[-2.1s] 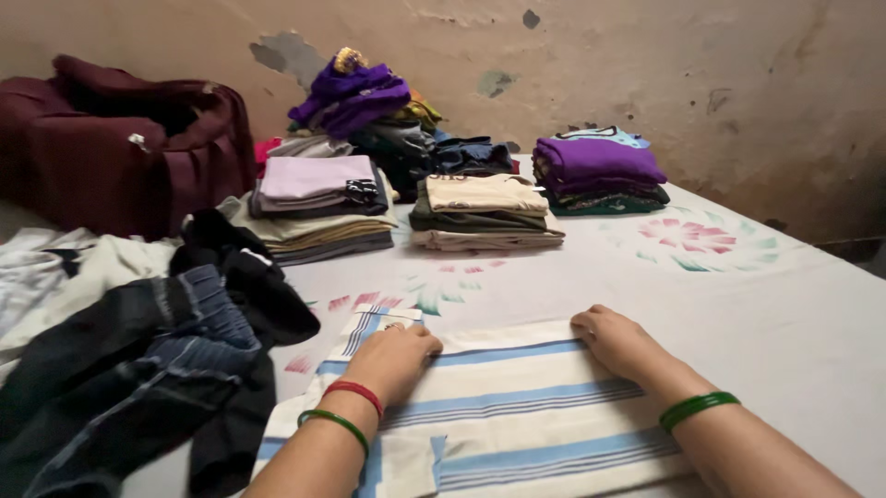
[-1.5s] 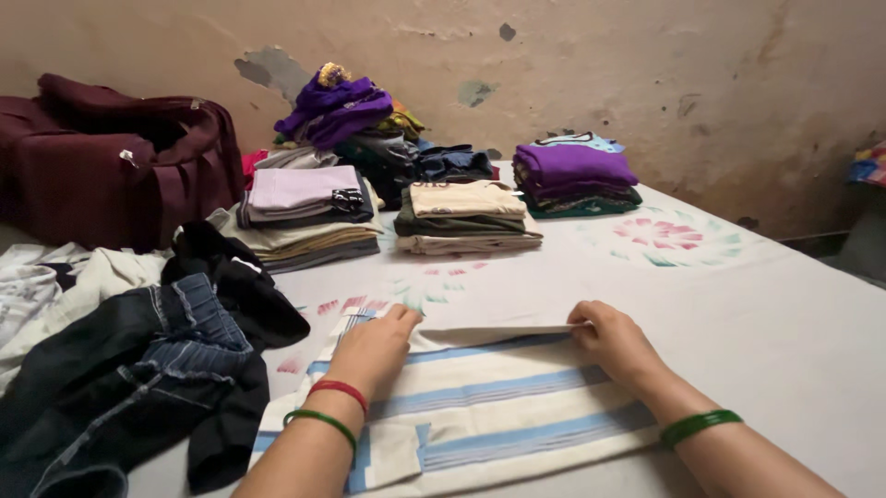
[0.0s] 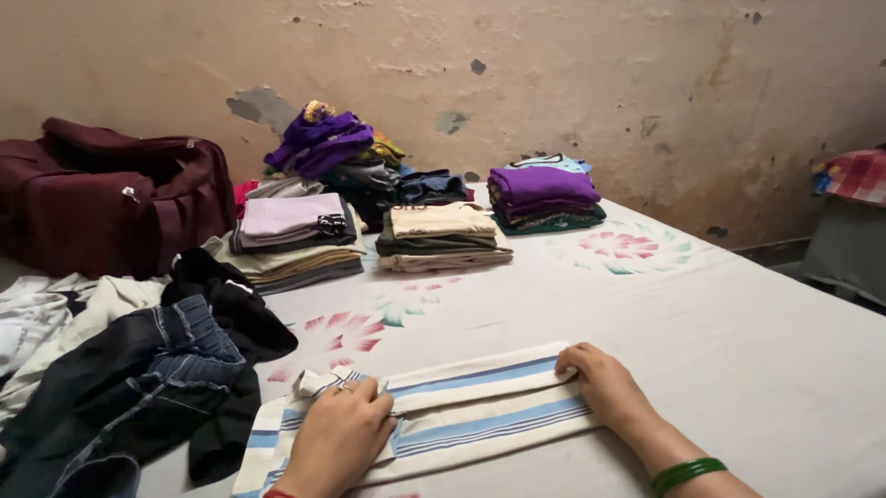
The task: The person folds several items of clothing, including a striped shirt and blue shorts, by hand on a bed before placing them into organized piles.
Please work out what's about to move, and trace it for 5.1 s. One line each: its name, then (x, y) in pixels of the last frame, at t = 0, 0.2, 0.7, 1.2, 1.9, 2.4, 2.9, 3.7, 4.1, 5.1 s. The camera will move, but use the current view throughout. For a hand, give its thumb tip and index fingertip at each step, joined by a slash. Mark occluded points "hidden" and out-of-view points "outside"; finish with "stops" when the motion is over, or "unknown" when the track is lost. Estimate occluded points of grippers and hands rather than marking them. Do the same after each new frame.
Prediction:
white and blue striped shirt: (422, 415) (421, 414) (437, 415) (435, 418) (465, 413) (460, 411) (466, 414) (470, 410) (468, 412) (474, 416)
left hand: (395, 425)/(385, 412) (401, 397)/(396, 383) (421, 374)/(416, 373) (421, 366)/(413, 362) (314, 405)/(300, 379) (327, 407)/(318, 375) (321, 417)/(321, 381) (325, 390)/(312, 380) (312, 378)/(312, 383) (281, 379)/(281, 368)
right hand: (581, 376)/(559, 370) (563, 356)/(550, 342) (540, 355)/(538, 348) (540, 348)/(545, 343) (398, 384)/(402, 370) (398, 374)/(390, 361) (391, 401)/(385, 391) (403, 375)/(405, 369) (387, 387)/(386, 381) (410, 381)/(411, 385)

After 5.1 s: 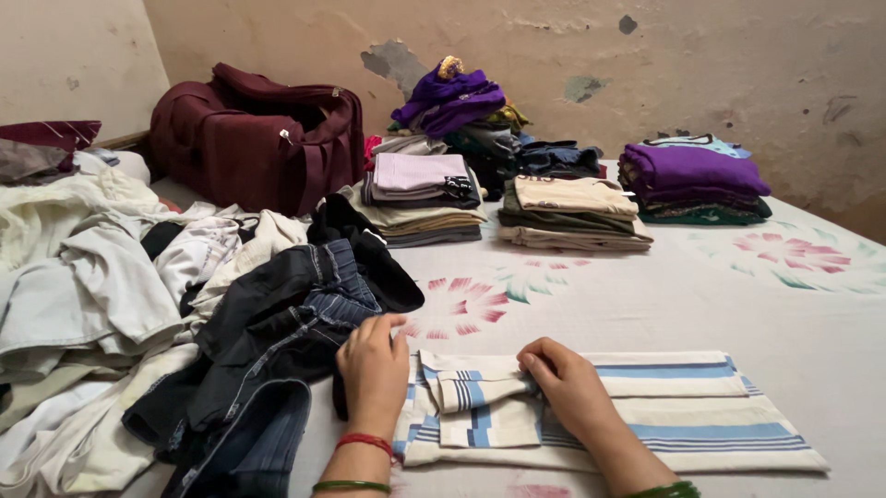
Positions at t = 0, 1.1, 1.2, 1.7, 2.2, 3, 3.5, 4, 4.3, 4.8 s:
white and blue striped shirt: (598, 411) (541, 396) (536, 397) (529, 395) (496, 395) (469, 385) (469, 390) (473, 391) (473, 393) (470, 383)
left hand: (401, 333)/(401, 322) (638, 401)/(596, 349) (658, 405)/(598, 346) (643, 347)/(596, 320) (446, 309)/(476, 305) (415, 355)/(422, 328) (511, 370)/(498, 336) (424, 383)/(390, 356) (418, 398)/(371, 389) (428, 385)/(404, 349)
right hand: (527, 359)/(525, 363) (678, 352)/(714, 372) (676, 358)/(712, 355) (677, 321)/(677, 284) (483, 300)/(479, 263) (516, 398)/(506, 367) (522, 390)/(525, 358) (536, 375)/(555, 347) (542, 388)/(560, 362) (539, 384)/(548, 366)

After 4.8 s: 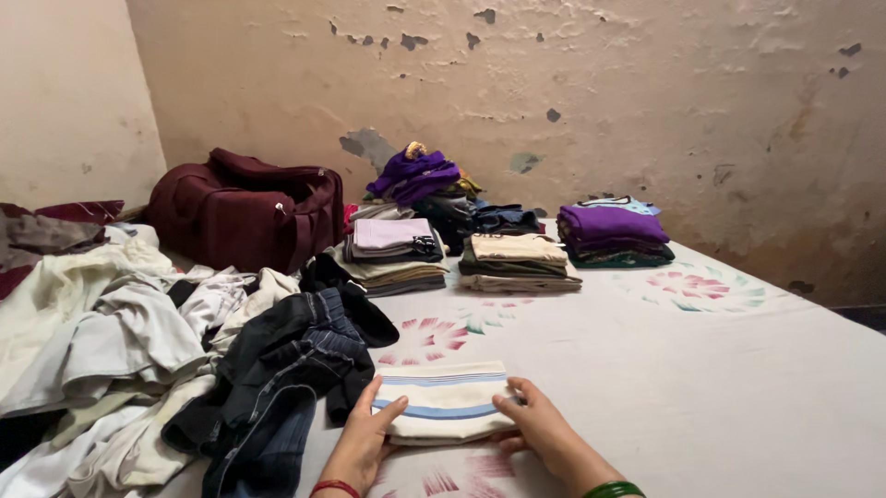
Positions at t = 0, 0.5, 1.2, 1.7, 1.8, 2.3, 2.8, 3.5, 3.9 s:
white and blue striped shirt: (443, 401) (449, 401) (463, 367) (478, 307) (479, 308) (516, 251) (527, 231) (506, 204) (507, 204)
left hand: (407, 403)/(387, 378) (406, 396)/(389, 373) (424, 381)/(414, 341) (440, 308)/(439, 276) (442, 308)/(444, 280) (471, 248)/(477, 227) (489, 207)/(497, 195) (486, 217)/(469, 206) (496, 226)/(482, 217)
right hand: (497, 395)/(507, 384) (509, 381)/(521, 376) (514, 373)/(517, 347) (521, 297)/(515, 310) (508, 306)/(503, 311) (549, 264)/(544, 262) (558, 261)/(555, 256) (517, 232)/(522, 226) (520, 231)/(525, 236)

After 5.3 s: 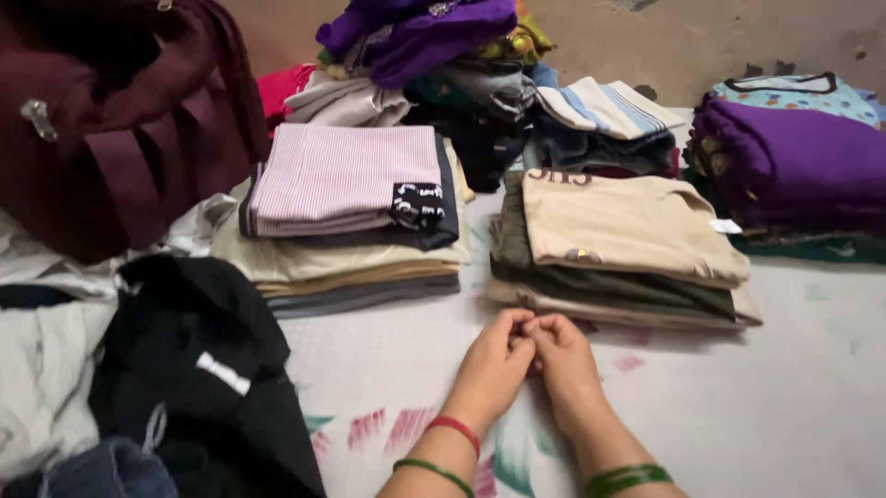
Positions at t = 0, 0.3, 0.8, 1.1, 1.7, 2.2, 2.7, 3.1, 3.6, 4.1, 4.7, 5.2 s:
dark blue shorts: (90, 473) (90, 473) (90, 473) (90, 473) (168, 468) outside outside outside (480, 491) outside outside outside
left hand: (530, 338)/(532, 320) (521, 389)/(522, 366) outside outside outside outside outside outside outside outside outside outside
right hand: (529, 324)/(526, 328) (522, 360)/(519, 363) outside outside outside outside outside outside outside outside outside outside

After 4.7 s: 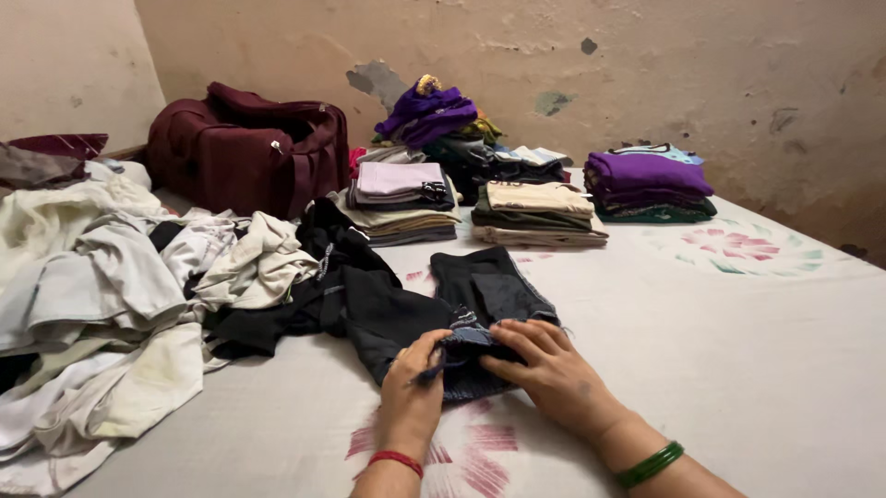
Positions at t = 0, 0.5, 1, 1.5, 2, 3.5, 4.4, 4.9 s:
dark blue shorts: (461, 321) (472, 321) (465, 290) (471, 306) (486, 303) (502, 300) (508, 280) (507, 281)
left hand: (441, 348)/(448, 331) (484, 288)/(469, 263) (480, 268)/(482, 246) (485, 279)/(486, 261) (525, 297)/(507, 267) (508, 282)/(517, 265) (456, 255)/(420, 261) (448, 266)/(427, 269)
right hand: (522, 368)/(484, 349) (522, 285)/(519, 273) (508, 289)/(524, 248) (535, 268)/(536, 246) (549, 273)/(542, 259) (536, 272)/(548, 253) (623, 243)/(607, 243) (608, 243)/(617, 234)

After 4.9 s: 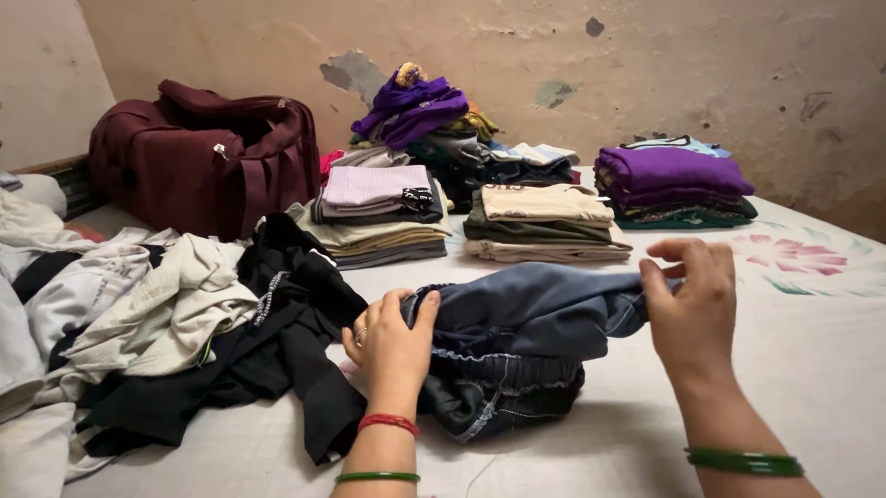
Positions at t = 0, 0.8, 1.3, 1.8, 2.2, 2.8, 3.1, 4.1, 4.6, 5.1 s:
dark blue shorts: (512, 339) (497, 327) (501, 324) (541, 318) (538, 334) (555, 340) (573, 340) (569, 359) (571, 360) (579, 351)
left hand: (432, 299)/(406, 301) (542, 382)/(546, 351) (528, 376)/(549, 357) (420, 315)/(436, 311) (414, 339)/(418, 327) (433, 314)/(417, 280) (475, 297)/(481, 270) (488, 305)/(481, 292) (488, 308)/(479, 274) (522, 310)/(516, 287)
right hand: (647, 268)/(660, 256) (583, 291)/(580, 295) (591, 283)/(582, 287) (709, 279)/(700, 276) (666, 287)/(714, 275) (518, 349)/(523, 279) (519, 324)/(549, 250) (527, 336)/(524, 266) (542, 324)/(541, 282) (571, 303)/(568, 269)

